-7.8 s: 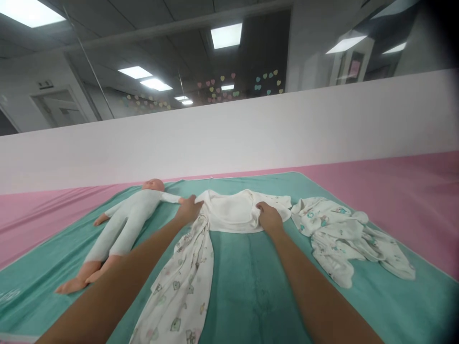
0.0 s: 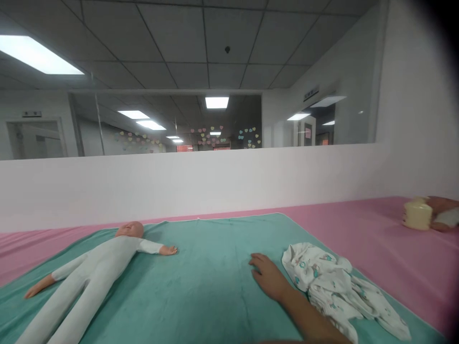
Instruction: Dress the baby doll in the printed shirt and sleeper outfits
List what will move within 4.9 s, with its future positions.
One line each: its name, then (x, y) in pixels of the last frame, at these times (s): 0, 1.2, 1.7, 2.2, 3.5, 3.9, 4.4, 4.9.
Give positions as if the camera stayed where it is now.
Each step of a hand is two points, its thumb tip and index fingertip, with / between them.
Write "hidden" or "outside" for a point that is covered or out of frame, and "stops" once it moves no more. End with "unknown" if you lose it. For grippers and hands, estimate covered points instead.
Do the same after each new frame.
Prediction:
white baby shirt with teal print: (312, 268) (298, 271) (282, 208) (265, 272) (152, 274) (151, 281) (155, 275) (189, 243)
right hand: (257, 271)/(249, 265) (313, 271)/(299, 265) (305, 166)/(301, 173) (238, 170)/(243, 179) unknown

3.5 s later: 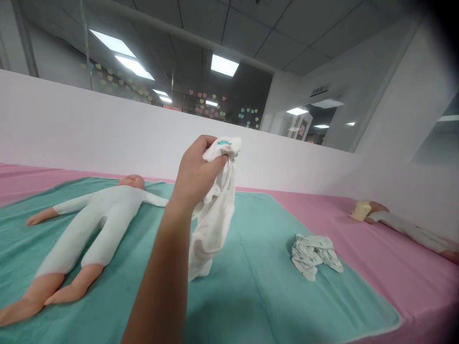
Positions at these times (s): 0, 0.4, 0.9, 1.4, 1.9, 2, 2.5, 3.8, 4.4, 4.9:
white baby shirt with teal print: (215, 208) (222, 212) (226, 207) (249, 191) (253, 202) (254, 212) (234, 228) (219, 234) (223, 230) (228, 238)
left hand: (224, 156)/(224, 148) (234, 160)/(237, 152) (236, 161)/(241, 153) (243, 148)/(239, 138) (236, 159)/(239, 156) (229, 168)/(231, 167) (198, 196)/(203, 190) (169, 213)/(162, 201) (228, 253)/(228, 250) (240, 261)/(229, 272)

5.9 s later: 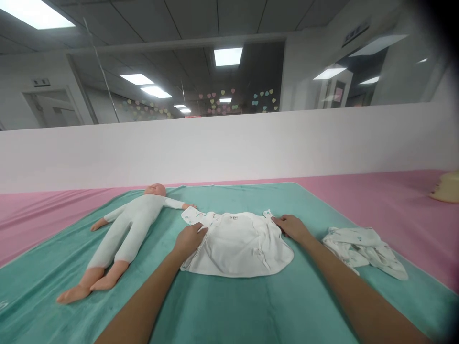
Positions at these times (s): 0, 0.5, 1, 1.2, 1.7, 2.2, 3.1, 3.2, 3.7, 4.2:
white baby shirt with teal print: (235, 244) (235, 243) (230, 231) (230, 231) (234, 228) (239, 249) (235, 239) stops
left hand: (206, 228)/(202, 236) (203, 221)/(197, 232) (195, 217)/(195, 211) (202, 222)/(200, 214) (193, 222)/(199, 220) (191, 230)/(200, 219) (183, 225)/(185, 222) (184, 225)/(185, 218) (199, 223)/(201, 221) (210, 219)/(206, 220)
right hand: (274, 217)/(281, 228) (272, 213)/(279, 220) (270, 211)/(272, 210) (268, 219)/(273, 219) (289, 223)/(279, 220) (281, 223)/(277, 212) (281, 212)/(279, 212) (284, 213)/(280, 210) (275, 218)/(281, 228) (266, 223)/(264, 219)

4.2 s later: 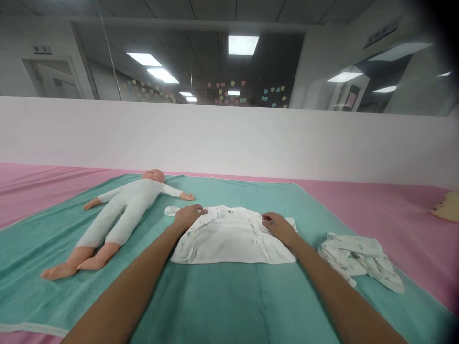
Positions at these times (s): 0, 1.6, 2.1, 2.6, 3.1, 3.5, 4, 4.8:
left hand: (207, 211)/(202, 212) (206, 208)/(208, 207) (250, 263)/(254, 244) unknown
right hand: (264, 221)/(262, 217) (267, 219)/(265, 214) (286, 214)/(288, 218) (291, 214)/(290, 208) (279, 213)/(274, 207) (235, 243)/(233, 227) (231, 230)/(225, 216) (224, 247)/(222, 224)

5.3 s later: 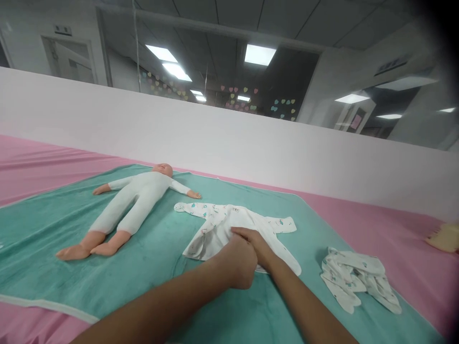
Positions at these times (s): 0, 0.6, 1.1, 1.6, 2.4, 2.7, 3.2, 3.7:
right hand: (237, 237)/(231, 229) (222, 255)/(220, 234) (211, 270)/(205, 244) (212, 260)/(207, 242) (229, 236)/(221, 242) (236, 235)/(238, 224) (241, 283)/(237, 252) (295, 280)/(276, 274)

